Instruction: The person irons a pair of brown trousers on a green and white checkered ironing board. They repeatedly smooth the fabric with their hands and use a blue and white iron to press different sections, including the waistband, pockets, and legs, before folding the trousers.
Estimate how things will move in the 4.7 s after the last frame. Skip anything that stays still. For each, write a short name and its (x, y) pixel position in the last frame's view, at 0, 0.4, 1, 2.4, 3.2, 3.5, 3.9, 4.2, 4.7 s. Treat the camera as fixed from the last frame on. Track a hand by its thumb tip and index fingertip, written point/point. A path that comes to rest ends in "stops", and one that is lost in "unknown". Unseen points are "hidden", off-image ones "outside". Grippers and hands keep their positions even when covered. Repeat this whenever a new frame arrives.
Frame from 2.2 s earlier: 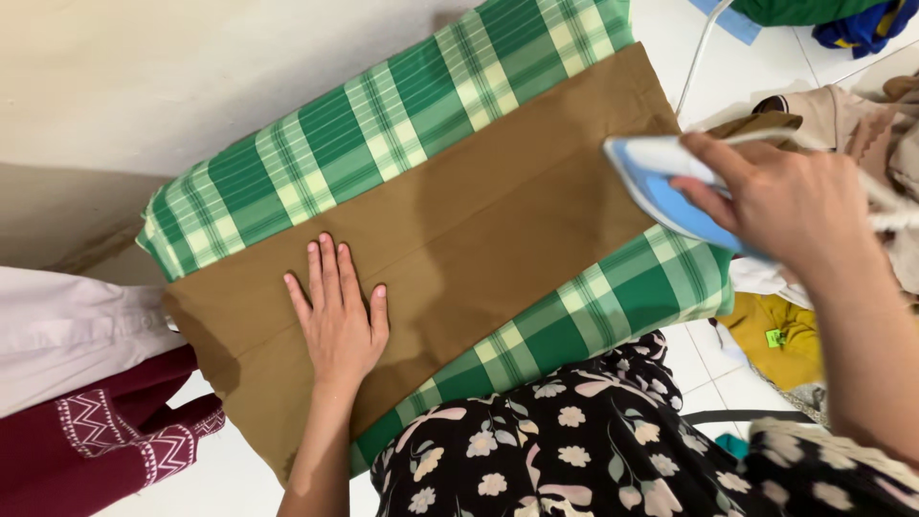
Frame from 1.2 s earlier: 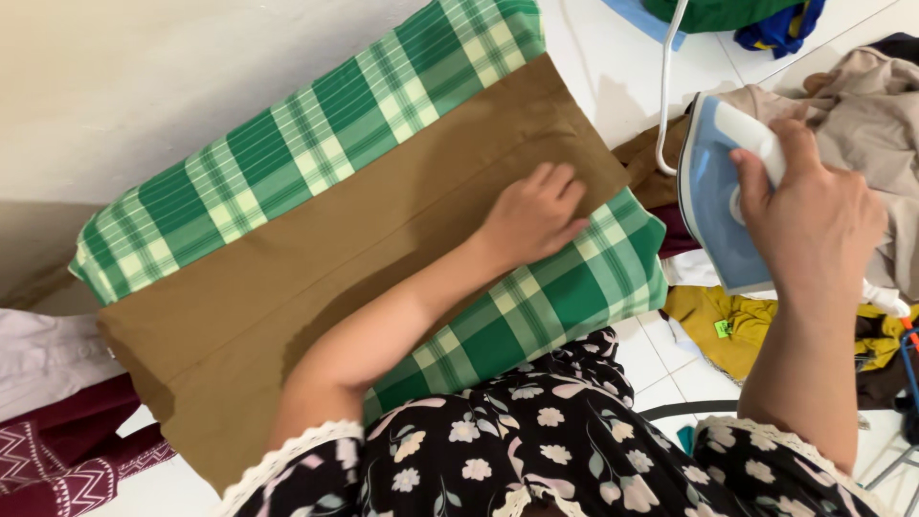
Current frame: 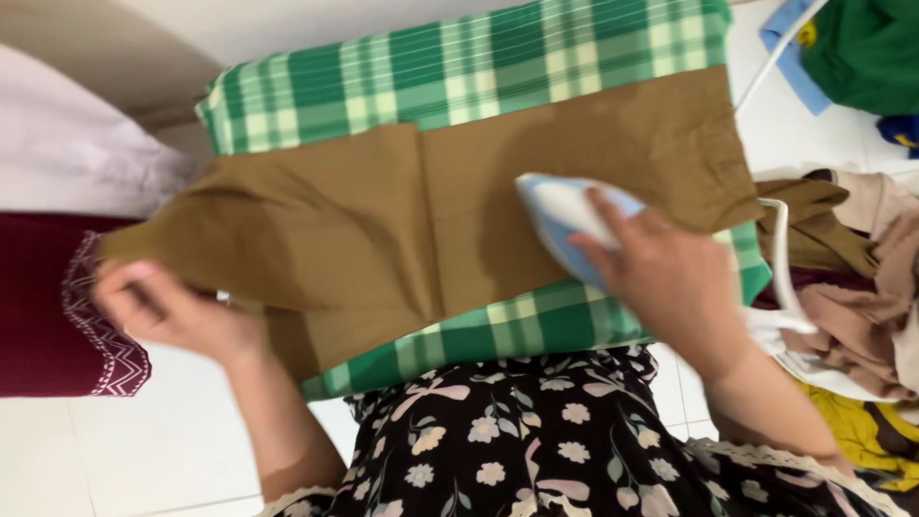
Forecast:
blue and white iron: (586, 227) (550, 151) (522, 215) (658, 225) (692, 257) (684, 231) (630, 216) (703, 195) (708, 191)
brown trousers: (438, 215) (415, 218) (429, 223) stops
left hand: (147, 258)/(159, 267) (340, 209)/(342, 199) (379, 216)/(373, 194) (373, 226)/(364, 193) (380, 225)/(374, 194) (398, 225)/(391, 213) stops
right hand: (575, 239)/(595, 192) (528, 117)/(561, 86) (509, 191)/(529, 156) (656, 195)/(694, 170) (680, 261)/(715, 223) (662, 256)/(715, 240) (590, 254)/(635, 228) (668, 211)/(717, 194) (676, 193)/(724, 195)

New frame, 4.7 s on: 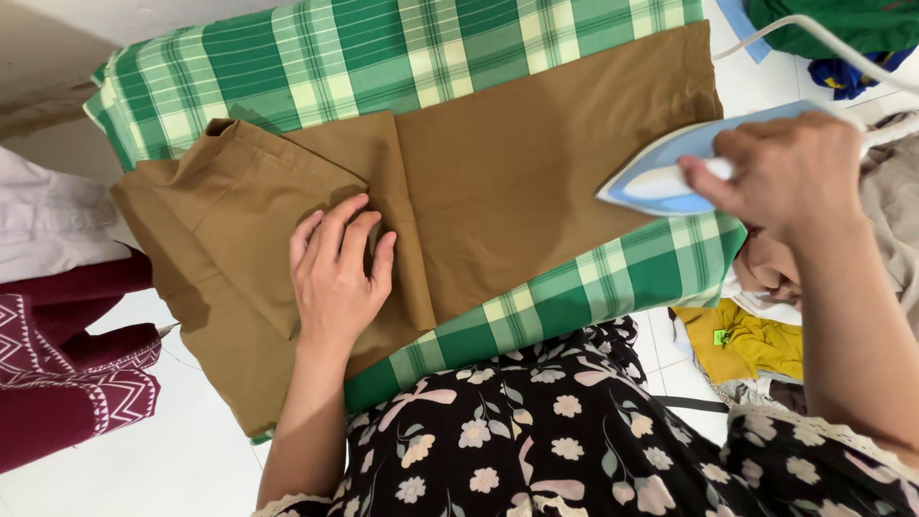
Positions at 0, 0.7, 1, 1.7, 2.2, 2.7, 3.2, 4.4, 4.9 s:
blue and white iron: (704, 164) (655, 126) (530, 153) (502, 123) (538, 95) (567, 99) (481, 126) (629, 186) (551, 243)
left hand: (387, 230)/(373, 215) (379, 225)/(368, 212) (373, 223)/(366, 211) (372, 222)/(367, 212) (365, 224)/(359, 214) (362, 227)/(354, 217) (359, 225)/(353, 219) (406, 243)/(369, 235) (286, 321)/(277, 330)
right hand: (673, 168)/(718, 166) (638, 102)/(682, 108) (486, 151)/(542, 148) (441, 121)/(494, 117) (490, 69)/(533, 68) (534, 56)/(582, 64) (423, 83)/(480, 97) (602, 174)/(644, 174) (538, 241)/(574, 210)

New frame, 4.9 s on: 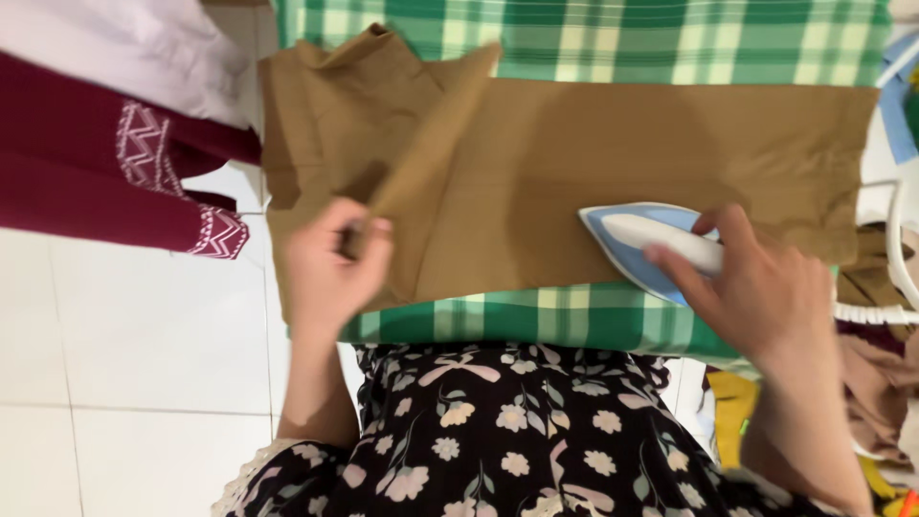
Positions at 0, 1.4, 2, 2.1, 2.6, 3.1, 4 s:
blue and white iron: (663, 253) (465, 179) (437, 111) (445, 131) (421, 132) (479, 214) (357, 149)
brown trousers: (524, 187) (482, 206) (494, 208) (488, 212) (490, 205) (481, 162) (490, 211)
left hand: (385, 227)/(373, 233) (291, 133)/(234, 104) (310, 139)/(254, 99) (372, 162)/(295, 108) (277, 156)/(278, 148) (272, 166)/(273, 147) (273, 168)/(266, 153)
right hand: (652, 246)/(700, 230) (460, 171)/(473, 125) (398, 75)/(421, 32) (414, 98)/(438, 57) (397, 112)/(419, 74) (455, 210)/(466, 161) (328, 141)/(342, 94)

